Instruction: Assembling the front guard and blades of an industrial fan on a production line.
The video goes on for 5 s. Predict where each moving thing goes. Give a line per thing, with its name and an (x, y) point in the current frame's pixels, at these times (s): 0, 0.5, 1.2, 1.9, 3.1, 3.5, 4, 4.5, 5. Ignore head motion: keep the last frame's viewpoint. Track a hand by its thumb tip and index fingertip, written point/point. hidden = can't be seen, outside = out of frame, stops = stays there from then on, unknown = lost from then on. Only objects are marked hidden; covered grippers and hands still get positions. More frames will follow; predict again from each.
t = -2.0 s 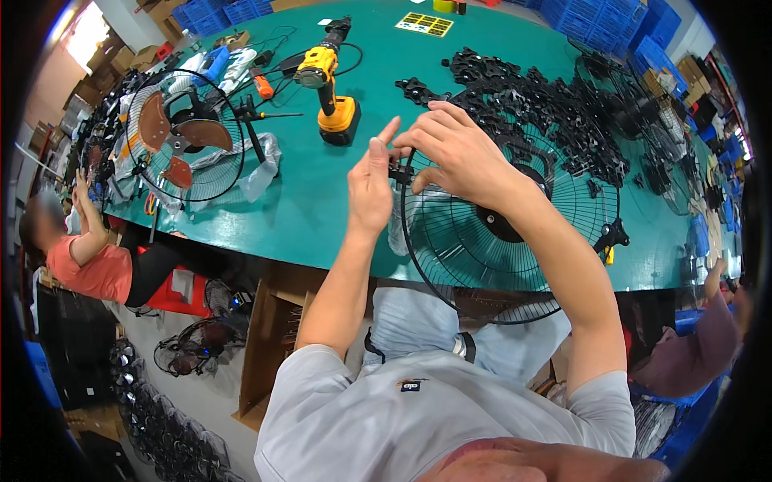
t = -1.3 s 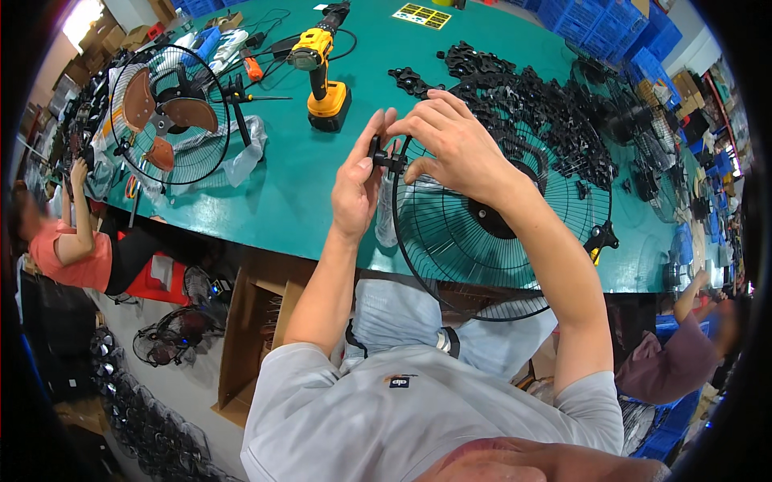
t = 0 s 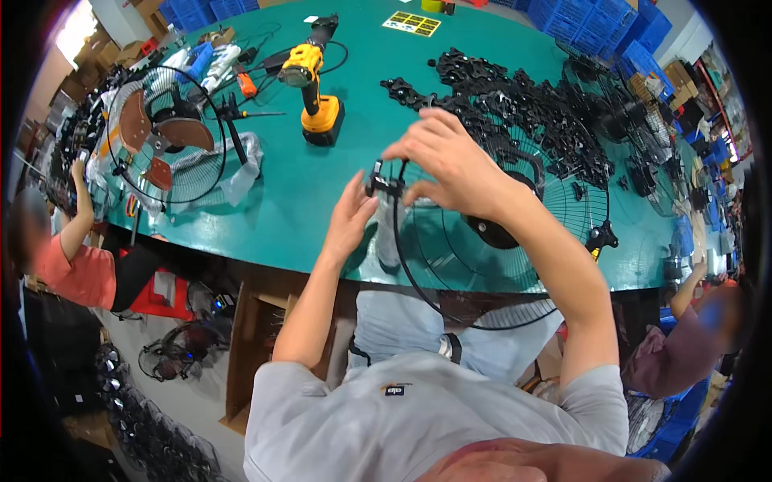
black wire fan guard assembly with motor and stand: (501, 214) (508, 219) (518, 221) (519, 218) (518, 220) (525, 230) (525, 230) (499, 214) (428, 213)
yellow and black cordless drill: (310, 81) (302, 83) (270, 218) (294, 194) (302, 210) (215, 222) (679, 225) (685, 309) (640, 297)
left hand: (362, 190)/(356, 166) (323, 75)/(308, 78) (260, 239)/(263, 217) (283, 236)/(287, 194) (282, 240)/(294, 207) (185, 230)/(195, 192) unknown
right hand: (412, 199)/(395, 159) (422, 219)/(398, 177) (439, 225)/(416, 179) (437, 223)/(414, 176) (436, 220)/(411, 172) (442, 189)/(441, 112) (737, 210)/(716, 126) (675, 305)/(670, 290) (603, 323)/(596, 302)

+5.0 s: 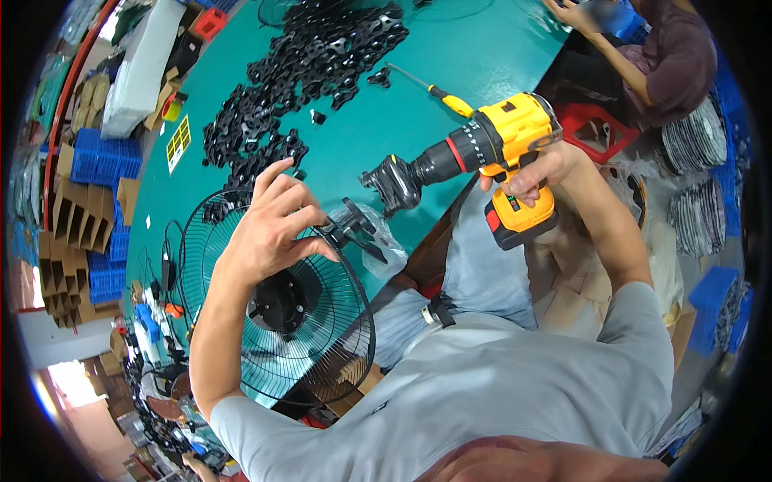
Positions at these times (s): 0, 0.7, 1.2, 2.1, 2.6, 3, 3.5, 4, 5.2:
black wire fan guard assembly with motor and stand: (279, 300) (279, 304) (287, 307) (283, 305) (281, 306) (281, 306) (274, 296) (223, 444) (296, 286)
yellow and black cordless drill: (501, 151) (467, 165) (462, 165) (459, 170) (461, 168) (461, 168) (560, 121) (132, 432) (234, 397)
left hand: (334, 257)/(320, 218) (340, 260)/(319, 222) (340, 261)/(320, 224) (340, 258)/(320, 223) (340, 258)/(320, 223) (338, 253)/(321, 220) (315, 205)/(295, 163) (136, 447)/(106, 407) (231, 425)/(240, 384)
right hand: (519, 188)/(489, 174) (488, 197)/(469, 189) (485, 195)/(463, 186) (476, 196)/(449, 185) (477, 198)/(452, 187) (474, 197)/(446, 186) (561, 165)/(516, 96) (149, 439)/(109, 418) (252, 340)/(228, 325)

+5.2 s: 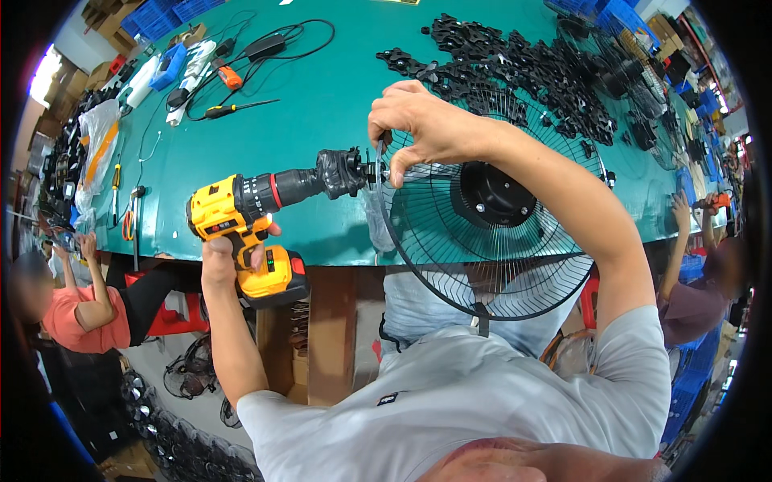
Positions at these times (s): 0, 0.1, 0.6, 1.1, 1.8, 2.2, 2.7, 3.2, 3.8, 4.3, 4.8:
black wire fan guard assembly with motor and stand: (496, 195) (494, 196) (491, 196) (493, 196) (491, 196) (491, 195) (490, 194) (485, 193) (511, 186) (476, 182) (479, 181)
yellow and black cordless drill: (247, 217) (246, 206) (266, 194) (269, 201) (267, 198) (268, 200) (260, 208) (204, 229) (305, 81) (309, 74) (310, 81)
left hand: (209, 247)/(261, 210) (210, 230)/(262, 202) (221, 213)/(263, 197) (218, 214)/(268, 200) (217, 207)/(263, 199) (220, 205)/(266, 204) (212, 224)/(262, 202) (174, 235)/(203, 211) (307, 72)/(303, 66) (286, 98)/(282, 96) (392, 254)/(357, 202)

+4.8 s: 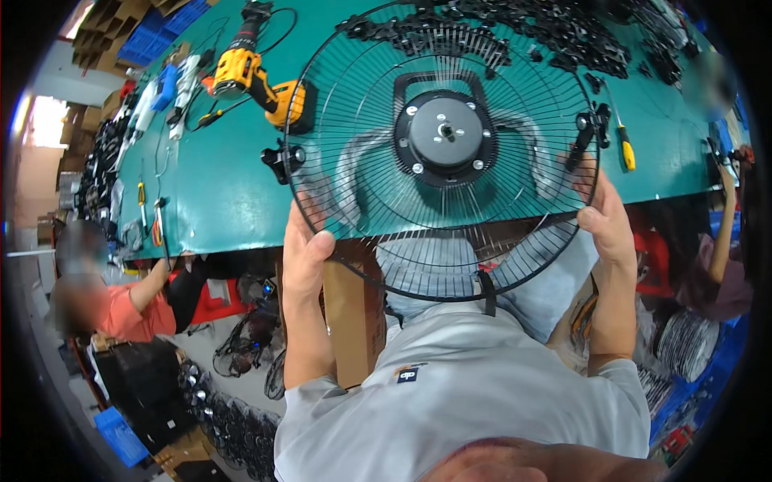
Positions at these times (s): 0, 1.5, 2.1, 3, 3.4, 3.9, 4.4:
black wire fan guard assembly with motor and stand: (445, 136) (446, 98) stops
left hand: (322, 233)/(312, 181) (268, 162)/(276, 131) (259, 163)/(273, 132) (267, 153)/(282, 138) (273, 135)/(290, 161) (272, 143)/(285, 130) (272, 164)/(283, 143)
right hand: (581, 213)/(574, 152) (542, 174)/(562, 153) stops

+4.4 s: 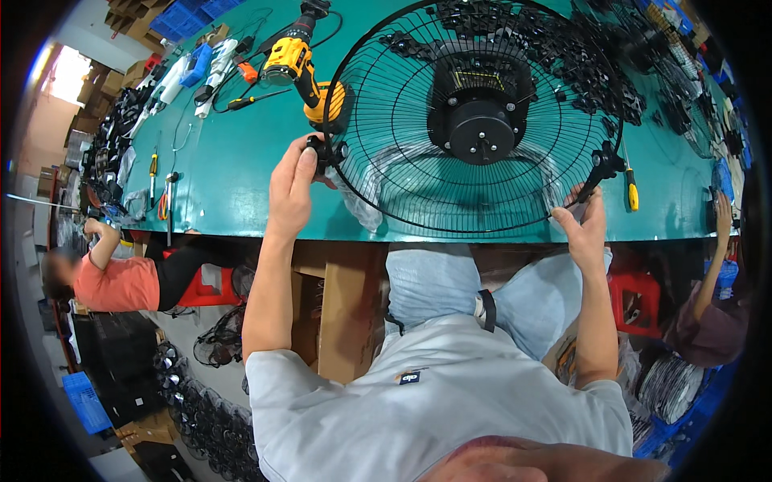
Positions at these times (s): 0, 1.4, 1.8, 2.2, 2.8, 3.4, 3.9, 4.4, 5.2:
black wire fan guard assembly with motor and stand: (479, 125) (472, 122) (488, 90) stops
left hand: (310, 154)/(321, 136) (290, 148)/(319, 122) (322, 97)/(347, 76) (321, 97)/(350, 79) (331, 96)/(352, 92) (328, 93)/(349, 79) (323, 99)/(344, 84) (338, 104)/(351, 82) (349, 134)/(377, 142)
right hand: (556, 208)/(574, 188) (621, 165)/(604, 140) (625, 117)/(608, 118) (618, 134)/(606, 120) (621, 145)/(617, 119) (611, 149)/(615, 126) (615, 119)/(601, 117) (627, 139)/(622, 108) (562, 5)/(558, 16)

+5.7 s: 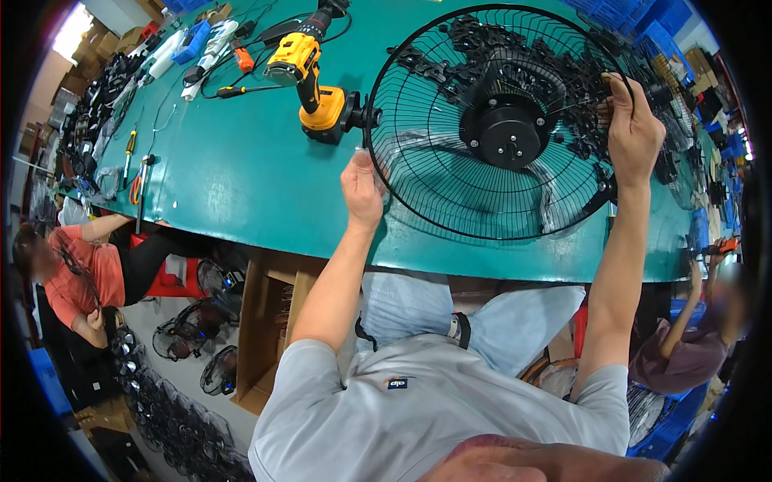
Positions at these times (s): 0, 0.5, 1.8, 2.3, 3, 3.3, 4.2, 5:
black wire fan guard assembly with motor and stand: (504, 133) (506, 128) (514, 136) (537, 143) (516, 125) (531, 138) (498, 129) (498, 129)
three-bladed metal fan blade: hidden hidden hidden (306, 334) (306, 352) (303, 345) (262, 304) (477, 230)
left hand: (359, 152)/(380, 169) (398, 162)/(390, 151) (292, 336)/(290, 333) (295, 336)/(291, 330) (313, 355)/(311, 358) (297, 351)/(299, 357) (196, 340)/(198, 348) (377, 234)/(374, 252)
right hand: (612, 83)/(603, 73) (613, 72)/(605, 65) (546, 164)/(546, 151) (571, 178)/(569, 162) (560, 181)/(556, 165) (562, 192)/(555, 175) (453, 289)/(457, 274) (503, 267)/(513, 256)

